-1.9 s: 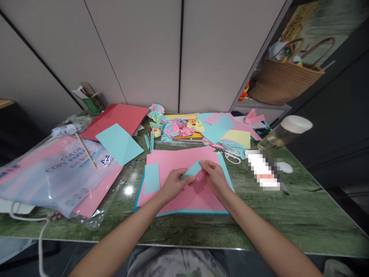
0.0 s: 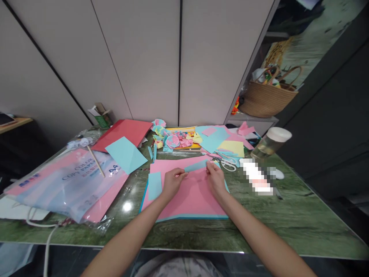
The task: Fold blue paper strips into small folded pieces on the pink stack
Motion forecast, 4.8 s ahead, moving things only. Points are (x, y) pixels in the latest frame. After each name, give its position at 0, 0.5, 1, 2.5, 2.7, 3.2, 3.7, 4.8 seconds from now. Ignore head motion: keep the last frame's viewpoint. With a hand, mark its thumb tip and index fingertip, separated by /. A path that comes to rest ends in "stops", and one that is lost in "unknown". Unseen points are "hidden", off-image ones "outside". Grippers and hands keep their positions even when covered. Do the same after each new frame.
light blue folded paper strip: (197, 166) (196, 167) (190, 174) (181, 179) (183, 180) (193, 193) (191, 188) (196, 174)
right hand: (210, 162)/(210, 170) (193, 174)/(192, 175) (194, 178)/(195, 180) (192, 181)/(189, 175) (190, 182)/(189, 182) (192, 182)/(192, 184) (194, 184)/(196, 186) (202, 169)/(203, 161)

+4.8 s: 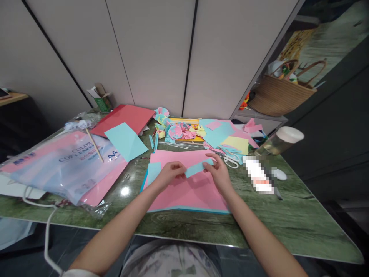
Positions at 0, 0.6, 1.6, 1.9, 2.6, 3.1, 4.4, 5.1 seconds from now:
light blue folded paper strip: (198, 168) (192, 177) (202, 169) (203, 168) (201, 166) (201, 163) (202, 165) (203, 166)
left hand: (186, 170)/(186, 172) (190, 174)/(190, 175) (192, 178)/(196, 172) (193, 176)/(196, 173) (191, 170)/(191, 166) (191, 170)/(190, 168) (193, 173)/(192, 169) (193, 172)/(194, 173)
right hand: (205, 163)/(207, 155) (197, 169)/(198, 162) (208, 162)/(209, 156) (207, 162)/(209, 156) (197, 169)/(209, 149) (196, 170)/(213, 151) (198, 168)/(212, 151) (199, 168)/(212, 150)

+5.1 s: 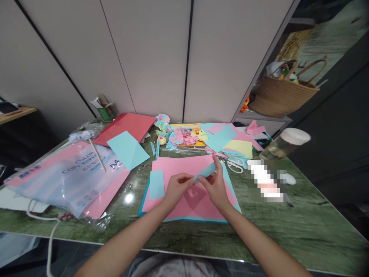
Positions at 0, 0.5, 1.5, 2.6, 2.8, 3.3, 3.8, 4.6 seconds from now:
light blue folded paper strip: (205, 173) (205, 173) (203, 167) (202, 168) (201, 168) stops
right hand: (201, 176)/(214, 157) (202, 176)/(214, 157) (197, 178)/(198, 180) (198, 177)/(198, 182) (197, 178)/(198, 182) (197, 178)/(202, 185) (200, 176)/(206, 183) (199, 177)/(206, 183)

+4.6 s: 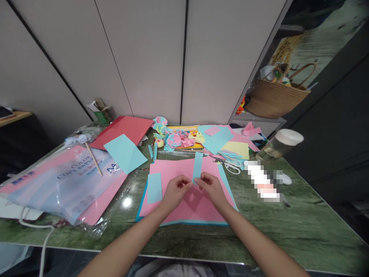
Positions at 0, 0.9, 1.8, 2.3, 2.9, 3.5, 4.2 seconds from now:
light blue folded paper strip: (198, 168) (196, 168) (195, 168) (196, 167) (194, 184) (200, 197) (198, 196)
right hand: (197, 179)/(203, 186) (195, 182)/(202, 187) (196, 178)/(202, 186) (197, 178)/(203, 186) (201, 182)/(197, 181) (198, 184)/(195, 184) (199, 186)/(194, 185)

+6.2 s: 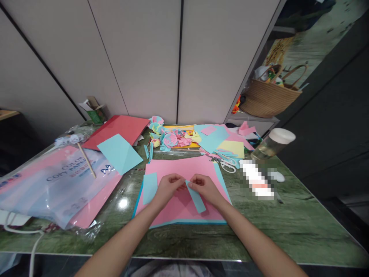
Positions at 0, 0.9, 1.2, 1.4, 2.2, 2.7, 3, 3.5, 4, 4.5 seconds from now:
light blue folded paper strip: (195, 197) (197, 199) (196, 199) (196, 201) (193, 204) stops

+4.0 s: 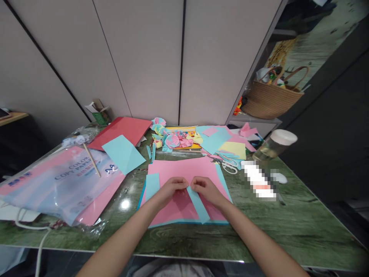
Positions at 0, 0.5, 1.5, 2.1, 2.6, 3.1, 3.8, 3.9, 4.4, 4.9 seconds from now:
light blue folded paper strip: (198, 205) (198, 204) (198, 204) (187, 176) (188, 177) (187, 176) (189, 175) (189, 175) (191, 175) (192, 173)
left hand: (189, 186)/(188, 188) (189, 184)/(189, 189) (189, 186)/(187, 189) (185, 178)/(180, 176) (187, 182)/(187, 175) (186, 180)/(186, 172) (188, 183)/(188, 176) (188, 185)/(189, 176) (189, 187)/(191, 178) (191, 187)/(188, 177)
right hand: (193, 187)/(194, 190) (192, 187)/(193, 191) (192, 189)/(194, 193) (195, 181)/(193, 169) (191, 185)/(190, 172) (195, 182)/(191, 169) (193, 187)/(191, 186) (193, 187)/(191, 186) (192, 184)/(192, 180) (194, 183)/(194, 176)

